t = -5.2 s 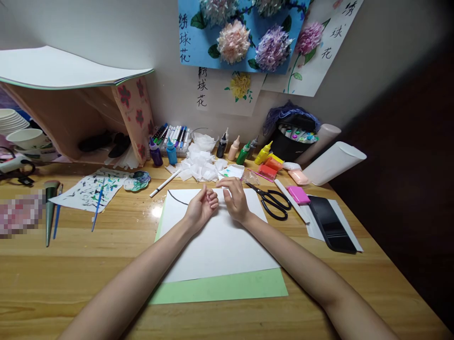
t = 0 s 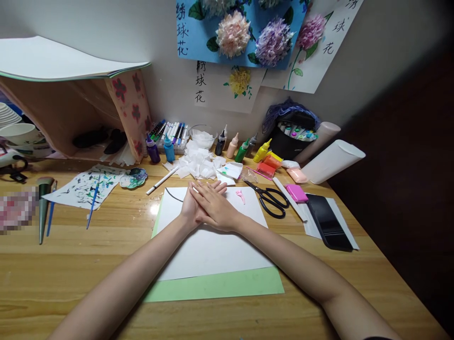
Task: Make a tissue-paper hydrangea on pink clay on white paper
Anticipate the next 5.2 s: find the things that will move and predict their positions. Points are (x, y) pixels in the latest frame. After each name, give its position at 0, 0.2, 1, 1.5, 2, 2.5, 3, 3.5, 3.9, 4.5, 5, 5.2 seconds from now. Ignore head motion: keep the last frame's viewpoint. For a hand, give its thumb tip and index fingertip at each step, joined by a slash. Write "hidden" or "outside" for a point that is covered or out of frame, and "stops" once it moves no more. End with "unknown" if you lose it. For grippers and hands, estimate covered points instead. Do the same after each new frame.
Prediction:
round piece of pink clay: hidden hidden hidden (216, 190) (211, 188) (212, 189) (208, 192) (190, 204) (189, 208) stops
right hand: (193, 218)/(189, 189) (198, 205)/(196, 181) (207, 193)/(202, 178) (222, 183)/(212, 177) (211, 193)/(207, 186) (211, 193)/(207, 187) (208, 197)/(202, 182) (192, 208)/(187, 201) (196, 214)/(188, 206) (198, 219)/(183, 210) (199, 219)/(185, 209) (200, 223)/(186, 208)

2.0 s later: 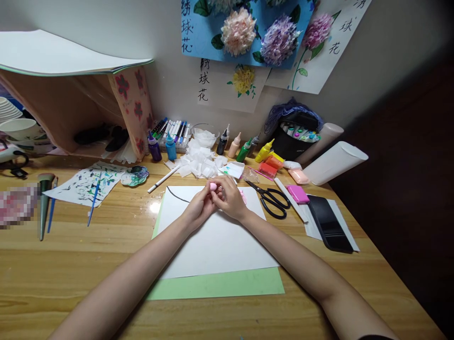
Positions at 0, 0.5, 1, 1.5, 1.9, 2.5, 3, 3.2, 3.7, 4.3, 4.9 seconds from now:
round piece of pink clay: (213, 187) (214, 188) (209, 191) (192, 203) (191, 206) stops
left hand: (210, 181)/(219, 185) (212, 181)/(220, 190) (192, 184)/(200, 185) (178, 204)/(184, 201) (186, 215)/(192, 199) (181, 209)/(187, 195) (180, 211)/(187, 196) (180, 210)/(187, 196) (181, 210)/(188, 196) (182, 210)/(189, 196) (185, 212)/(190, 198)
right hand: (212, 192)/(209, 185) (212, 192)/(209, 186) (210, 196)/(204, 181) (194, 207)/(188, 200) (197, 213)/(189, 205) (199, 218)/(184, 208) (200, 218)/(186, 207) (201, 222)/(187, 207) (199, 229)/(186, 211) (200, 228)/(185, 215) (203, 219)/(189, 211)

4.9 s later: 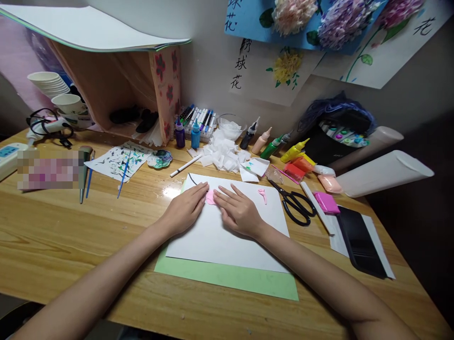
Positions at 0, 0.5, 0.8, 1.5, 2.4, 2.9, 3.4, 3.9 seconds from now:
right hand: (222, 210)/(208, 199) (216, 216)/(204, 197) (216, 212)/(207, 193) (218, 208)/(212, 190) (225, 206)/(213, 197) (221, 207)/(212, 191) (218, 219)/(206, 201) (219, 218)/(208, 199)

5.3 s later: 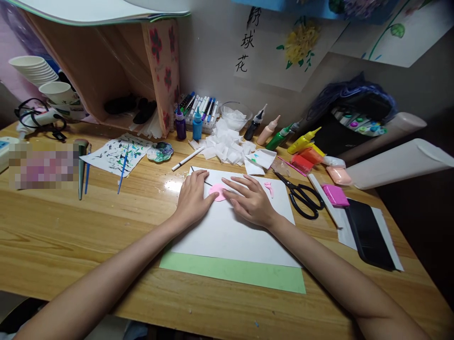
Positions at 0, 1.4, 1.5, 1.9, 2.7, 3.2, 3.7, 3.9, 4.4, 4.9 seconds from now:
left hand: (216, 192)/(210, 175) (218, 195)/(211, 176) (218, 194)/(212, 176) (212, 184)/(210, 176) (202, 178)/(208, 177) stops
right hand: (232, 200)/(221, 194) (228, 203)/(217, 188) (224, 207)/(214, 189) (222, 205)/(214, 184) (223, 207)/(213, 189) (221, 204)/(211, 187) (218, 210)/(208, 191) (218, 212)/(207, 192) (218, 215)/(206, 195) (220, 213)/(210, 188)

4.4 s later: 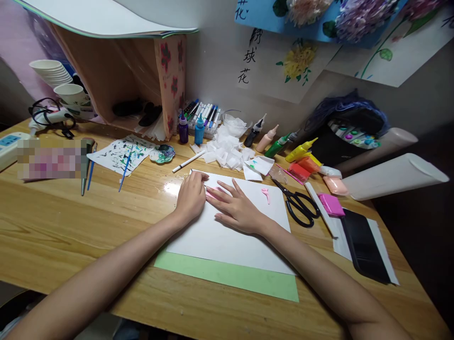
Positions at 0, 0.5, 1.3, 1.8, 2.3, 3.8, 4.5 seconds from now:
right hand: (215, 217)/(204, 197) (216, 216)/(209, 191) (221, 207)/(216, 185) (221, 214)/(210, 194) (222, 215)/(211, 197) (220, 208)/(215, 187) (221, 208)/(215, 188)

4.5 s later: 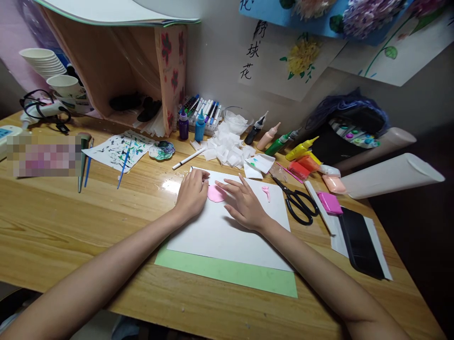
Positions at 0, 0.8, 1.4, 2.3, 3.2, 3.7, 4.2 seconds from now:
small scrap of pink clay: (267, 192) (267, 192) (267, 192) (267, 192) (265, 191) (263, 176) (231, 209)
left hand: (206, 181)/(209, 178) (204, 179)/(209, 178) (204, 179)/(209, 178) (204, 179)/(209, 178) (232, 218)/(238, 193) (227, 203)/(236, 190) (229, 210)/(234, 204)
right hand: (223, 206)/(216, 186) (221, 210)/(211, 192) (225, 205)/(214, 188) (220, 210)/(212, 189) (267, 192)/(271, 195) (261, 178)/(264, 181) (235, 211)/(234, 209)

